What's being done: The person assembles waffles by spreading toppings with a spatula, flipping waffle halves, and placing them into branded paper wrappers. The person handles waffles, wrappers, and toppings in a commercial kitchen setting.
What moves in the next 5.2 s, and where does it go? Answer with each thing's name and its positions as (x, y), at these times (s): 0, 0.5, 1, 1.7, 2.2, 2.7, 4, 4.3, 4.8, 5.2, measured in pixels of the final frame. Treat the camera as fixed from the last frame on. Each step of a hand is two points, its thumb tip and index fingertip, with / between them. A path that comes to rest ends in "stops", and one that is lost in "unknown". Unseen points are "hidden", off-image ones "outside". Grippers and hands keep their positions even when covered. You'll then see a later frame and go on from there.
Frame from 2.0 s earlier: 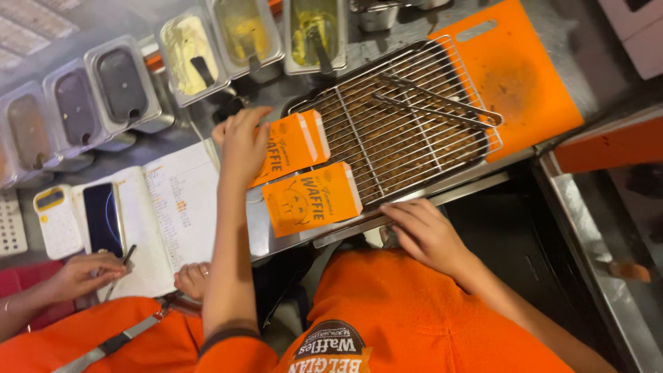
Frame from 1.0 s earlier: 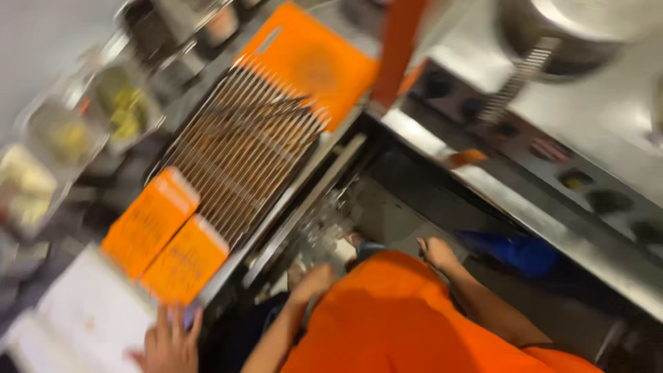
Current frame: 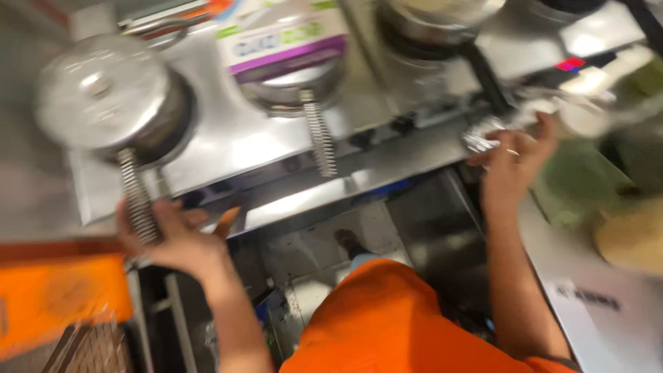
round steel waffle iron lid with coil handle: (107, 95) (59, 12) hidden hidden hidden hidden hidden hidden hidden hidden
clear plastic glove: hidden hidden hidden hidden (185, 361) (175, 365) outside outside outside outside
left hand: (164, 202)/(122, 203) (8, 102)/outside outside (253, 314)/(256, 304) outside outside outside outside outside outside
right hand: (507, 135)/(540, 114) (544, 140)/(528, 144) (495, 114)/(484, 114) (290, 284)/(268, 288) (182, 353)/(174, 331) (170, 353)/(168, 349) outside outside outside outside

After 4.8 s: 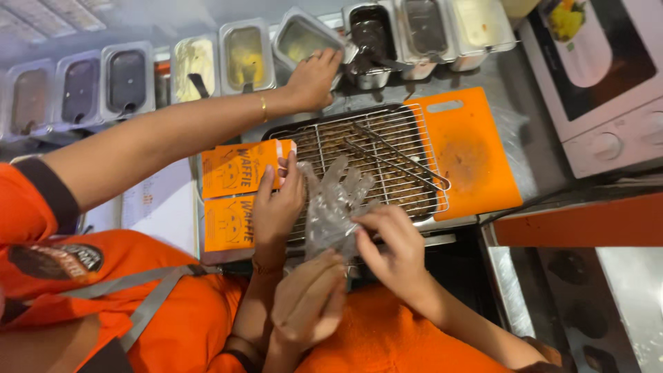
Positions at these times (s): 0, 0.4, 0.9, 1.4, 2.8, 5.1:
clear plastic glove: (334, 212) (354, 208) (312, 236) (282, 298) (217, 311) (259, 286)
left hand: (328, 98)/(341, 51) (329, 97)/(349, 67) (292, 229)/(313, 211) (247, 267)/(268, 220) (194, 260)/(188, 241) (291, 246)/(287, 267)
right hand: (360, 230)/(361, 219) (341, 277)/(339, 261) (316, 318)/(309, 307) (78, 320)/outside (236, 274)/(212, 247) (252, 63)/(268, 60)

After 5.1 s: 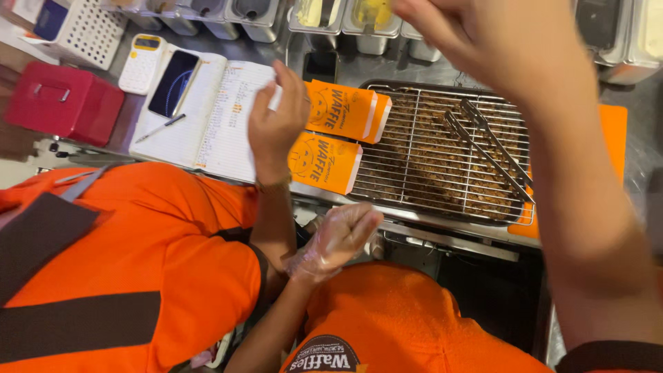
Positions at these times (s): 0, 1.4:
clear plastic glove: (334, 240) (407, 285)
left hand: (378, 215)/(363, 234) (440, 271)/(442, 274)
right hand: (429, 11)/(443, 13) (622, 332)/(632, 312)

